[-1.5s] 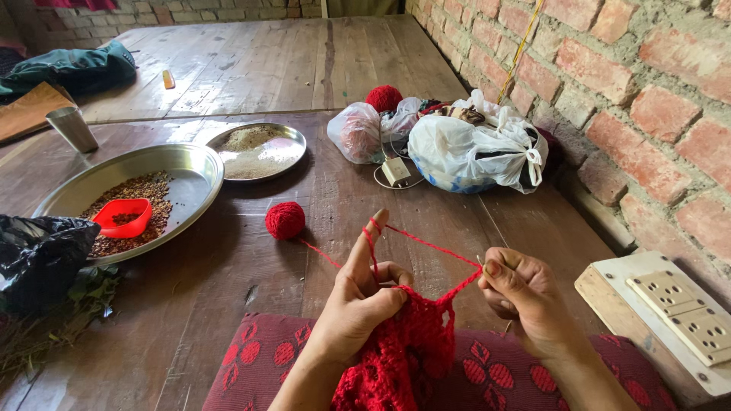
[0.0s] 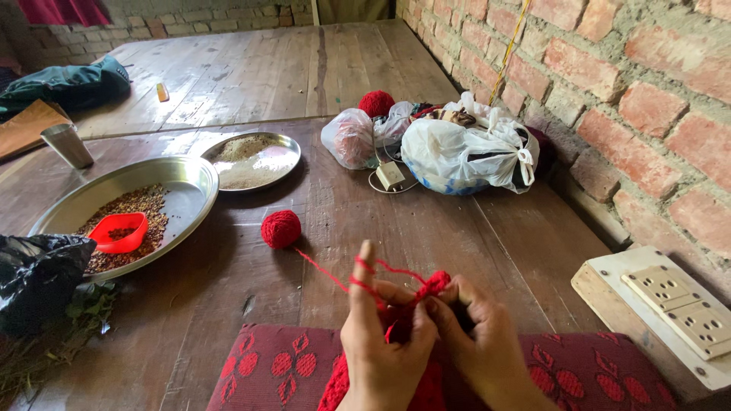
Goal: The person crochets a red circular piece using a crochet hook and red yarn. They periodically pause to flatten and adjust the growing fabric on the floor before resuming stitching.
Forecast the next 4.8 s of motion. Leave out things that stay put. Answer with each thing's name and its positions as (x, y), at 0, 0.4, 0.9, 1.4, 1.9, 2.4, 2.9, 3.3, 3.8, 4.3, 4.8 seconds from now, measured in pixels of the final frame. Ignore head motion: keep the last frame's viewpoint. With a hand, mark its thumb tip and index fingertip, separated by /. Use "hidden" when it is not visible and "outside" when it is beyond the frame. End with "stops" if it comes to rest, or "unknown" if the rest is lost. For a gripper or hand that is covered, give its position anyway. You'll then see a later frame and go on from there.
red crochet piece: (413, 348) (414, 339) (421, 349) (434, 360) (406, 356) (414, 358) (421, 375) (409, 356) (405, 367) (417, 373) (414, 363)
metal crochet hook: hidden (435, 295) (429, 293) (440, 297) (431, 310) (438, 304) (440, 298) (442, 294) (449, 300) (450, 316) (448, 287)
left hand: (418, 309)/(359, 247) (423, 304)/(386, 254) (413, 298)/(378, 237) (439, 314)/(433, 292) (409, 312)/(364, 216) (426, 321)/(383, 228) (435, 327)/(461, 286) (421, 309)/(376, 222) (413, 325)/(387, 235) (431, 344)/(442, 279) (427, 317)/(411, 248)
right hand: (433, 306)/(434, 308) (428, 302)/(416, 297) (433, 297)/(449, 295) (431, 296)/(447, 299) (438, 318)/(458, 322) (440, 303)/(459, 319) (449, 294)/(459, 312) (443, 300)/(440, 301) (457, 303)/(458, 292) (456, 315)/(460, 326) (453, 295)/(450, 298)

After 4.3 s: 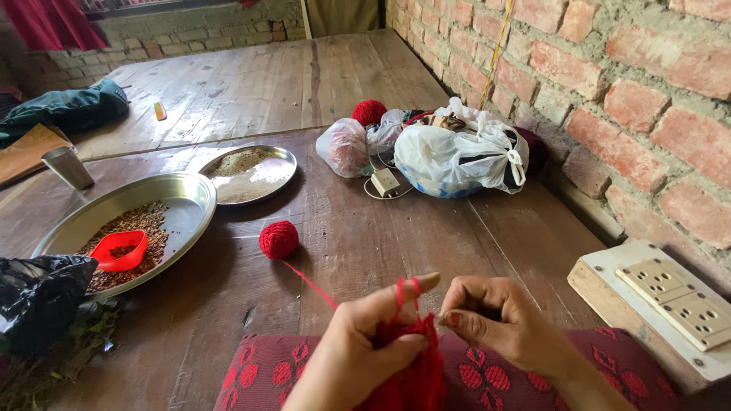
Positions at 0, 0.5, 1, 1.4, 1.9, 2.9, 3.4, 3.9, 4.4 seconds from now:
red crochet piece: (411, 377) (408, 368) (393, 381) (388, 396) (410, 389) (425, 367) (421, 370) (426, 365) (422, 364)
metal crochet hook: (443, 320) (441, 291) (444, 302) (451, 335) (454, 332) (459, 327) (453, 316) (446, 312) (443, 311)
left hand: (423, 347)/(433, 283) (420, 322)/(402, 254) (410, 341)/(418, 280) (422, 367)/(441, 338) (435, 344)/(453, 314) (414, 348)/(441, 316) (425, 340)/(435, 309) (430, 325)/(412, 310) (429, 318)/(403, 309)
right hand: (449, 318)/(454, 330) (446, 299)/(444, 301) (453, 306)/(457, 297) (455, 336)/(460, 342) (459, 303)/(461, 315) (463, 330)/(478, 325) (453, 323)/(470, 318) (446, 317)/(449, 320) (442, 318)/(443, 322)

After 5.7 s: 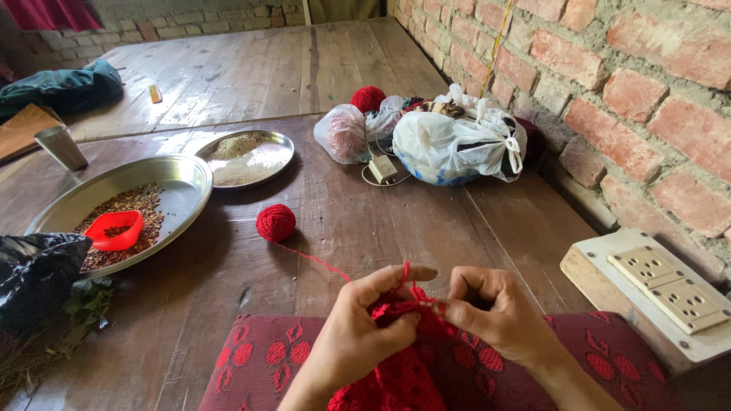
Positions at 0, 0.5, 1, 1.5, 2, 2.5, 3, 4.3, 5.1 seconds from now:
red crochet piece: (397, 371) (394, 361) (366, 360) (374, 350) (380, 300) (373, 308) (377, 315) (379, 301) (370, 302)
metal crochet hook: (436, 304) (418, 283) (376, 269) (393, 272) (418, 234) (408, 236) (408, 231) (417, 228) (427, 231)
left hand: (413, 323)/(432, 272) (410, 292)/(405, 243) (371, 280)/(354, 229) (389, 280)/(387, 221) (405, 238)/(411, 182) (398, 238)/(400, 185) (399, 234)/(387, 180) (399, 230)/(374, 172) (386, 237)/(381, 176)
right hand: (443, 308)/(460, 314) (431, 287)/(443, 299) (385, 270)/(397, 275) (404, 272)/(417, 279) (424, 236)/(434, 245) (415, 237)/(426, 249) (416, 233)/(425, 247) (421, 228)/(419, 238) (430, 234)/(435, 233)

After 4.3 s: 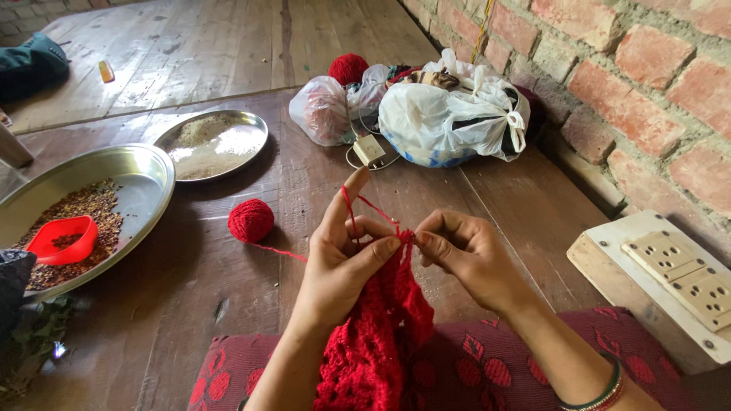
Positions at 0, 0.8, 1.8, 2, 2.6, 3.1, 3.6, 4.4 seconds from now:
red crochet piece: (375, 331) (363, 337) (363, 324) (359, 336) (369, 339) (378, 323) (380, 332) (385, 320)
metal crochet hook: (416, 237) (429, 243) (429, 234) (436, 250) (442, 256) (440, 228) (448, 244) (434, 242)
left hand: (395, 243)/(362, 172) (380, 257)/(370, 178) (381, 254)/(378, 190) (376, 265)/(391, 212) (407, 274)/(419, 228) (395, 263)/(390, 187) (398, 268)/(396, 194) (399, 256)/(377, 195)
right hand: (420, 239)/(418, 248) (432, 247)/(437, 244) (430, 239)/(435, 235) (441, 252)/(447, 256) (447, 252)/(453, 258) (446, 219)/(442, 237) (449, 250)/(462, 251) (421, 248)/(452, 246)

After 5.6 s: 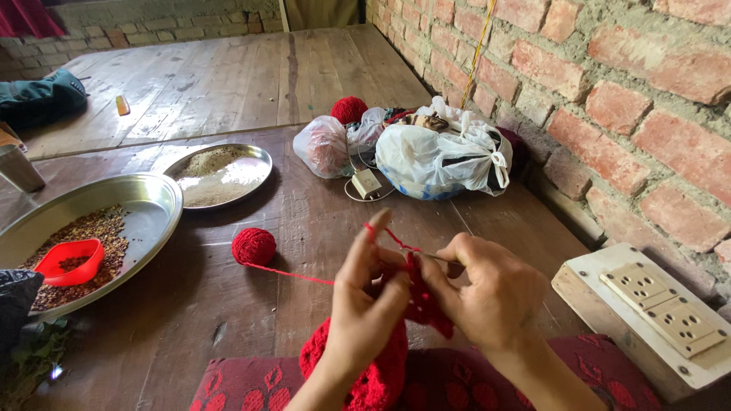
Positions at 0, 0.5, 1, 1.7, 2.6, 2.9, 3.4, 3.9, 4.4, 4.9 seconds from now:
red crochet piece: (386, 340) (392, 326) (387, 339) (390, 346) (387, 342) (388, 343) (384, 343) (377, 350) (398, 346) (393, 340)
metal crochet hook: (439, 259) (437, 260) (425, 265) (409, 261) (420, 271) (419, 271) (421, 259) (434, 275) (426, 268) (422, 261)
left hand: (399, 282)/(382, 216) (387, 267)/(375, 215) (400, 277)/(369, 217) (398, 269)/(382, 216) (404, 284)/(398, 222) (406, 284)/(420, 237) (398, 273)/(391, 219) (392, 293)/(401, 255) (413, 292)/(424, 249) (401, 283)/(392, 223)
right hand: (422, 256)/(446, 261) (424, 262)/(445, 268) (417, 266)/(447, 275) (411, 266)/(404, 279) (426, 270)/(440, 285) (423, 271)/(434, 282) (424, 261)/(428, 269) (436, 281)/(443, 282) (433, 270)/(448, 281) (424, 262)/(426, 271)

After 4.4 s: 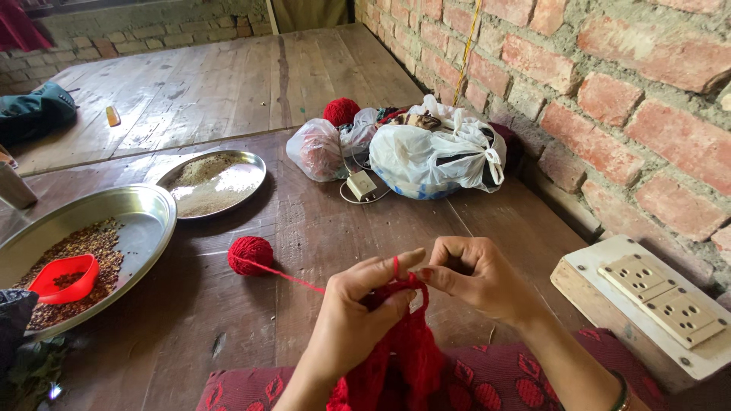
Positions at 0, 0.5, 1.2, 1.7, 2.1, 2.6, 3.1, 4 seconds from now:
red crochet piece: (394, 354) (389, 348) (379, 359) (394, 364) (408, 351) (402, 356) (379, 346) (392, 359)
left hand: (407, 297)/(417, 254) (394, 288)/(384, 228) (378, 305)/(390, 258) (399, 306)/(407, 261) (405, 304)/(405, 258) (405, 298)/(403, 259) (398, 288)/(404, 246) (407, 300)/(406, 239)
right hand: (427, 274)/(444, 283) (417, 266)/(421, 275) (433, 282)/(443, 281) (429, 277)/(437, 288) (429, 272)/(436, 284) (422, 272)/(433, 285) (420, 259)/(423, 276) (427, 274)/(437, 285)

